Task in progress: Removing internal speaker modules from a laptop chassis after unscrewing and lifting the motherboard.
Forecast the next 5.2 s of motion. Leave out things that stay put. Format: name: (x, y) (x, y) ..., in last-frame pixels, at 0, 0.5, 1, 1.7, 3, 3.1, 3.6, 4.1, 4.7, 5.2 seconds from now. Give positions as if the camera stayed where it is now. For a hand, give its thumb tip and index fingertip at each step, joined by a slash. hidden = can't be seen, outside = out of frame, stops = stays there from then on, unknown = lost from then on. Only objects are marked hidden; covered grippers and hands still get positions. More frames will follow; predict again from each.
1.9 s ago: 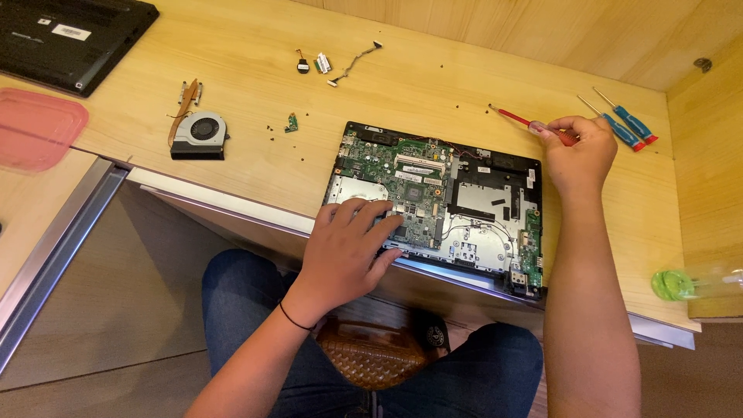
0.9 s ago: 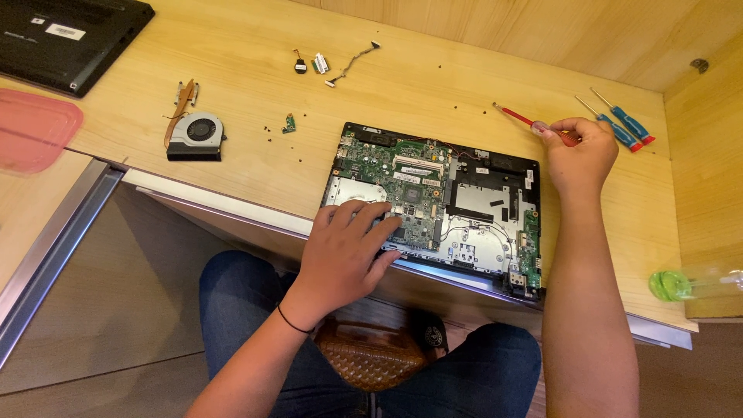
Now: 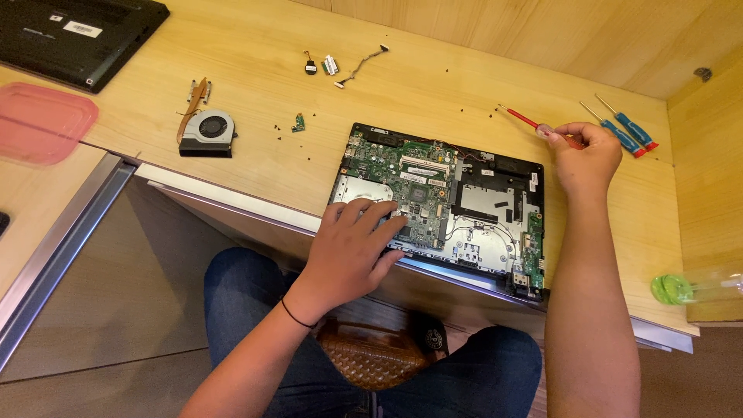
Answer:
red-handled screwdriver: (544, 130) (543, 131) (543, 131) (544, 133) (543, 124) (547, 123) (568, 113) (561, 97) (532, 105) (535, 110)
tiny black screw: (496, 108) (496, 108) (496, 108) (496, 108) (496, 108) (496, 108) hidden hidden (462, 90) (463, 98)
left hand: (400, 251)/(403, 221) (399, 249)/(402, 220) (400, 249)/(403, 221) (400, 249)/(403, 220) (466, 142)/(470, 133) (473, 125)/(478, 118) (470, 96)/(483, 102) (479, 75)/(476, 81) (459, 91)/(454, 97) (461, 93)/(456, 100)
right hand: (543, 133)/(554, 132) (546, 136)/(556, 131) (547, 137)/(555, 130) (547, 137)/(556, 130) (546, 133)/(557, 127) (547, 131)/(558, 125) (571, 116)/(580, 117) (604, 94)/(602, 100) (574, 107)/(579, 105) (571, 112)/(583, 108)

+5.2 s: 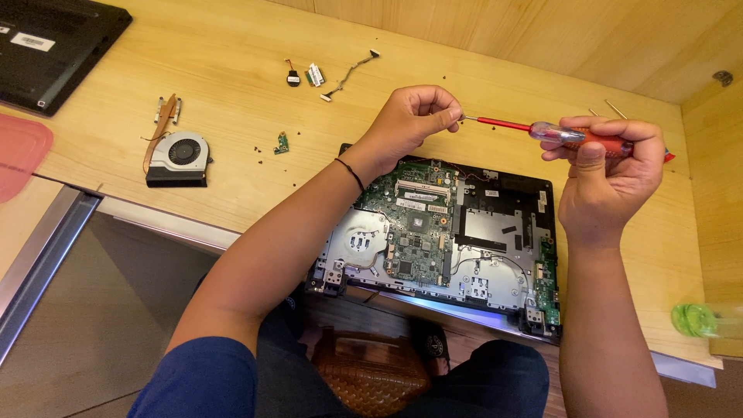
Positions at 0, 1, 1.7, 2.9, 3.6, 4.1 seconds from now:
red-handled screwdriver: (547, 132) (561, 139) (557, 144) (536, 158) (536, 155) (539, 153)
left hand: (460, 111)/(455, 119) (466, 125)/(466, 131) (462, 128)/(464, 133) (440, 164)/(448, 170) stops
right hand: (591, 137)/(603, 131) (576, 139)/(628, 137) (571, 145)/(622, 145) (546, 151)/(584, 140) (543, 150)/(583, 138) (548, 146)/(589, 136)

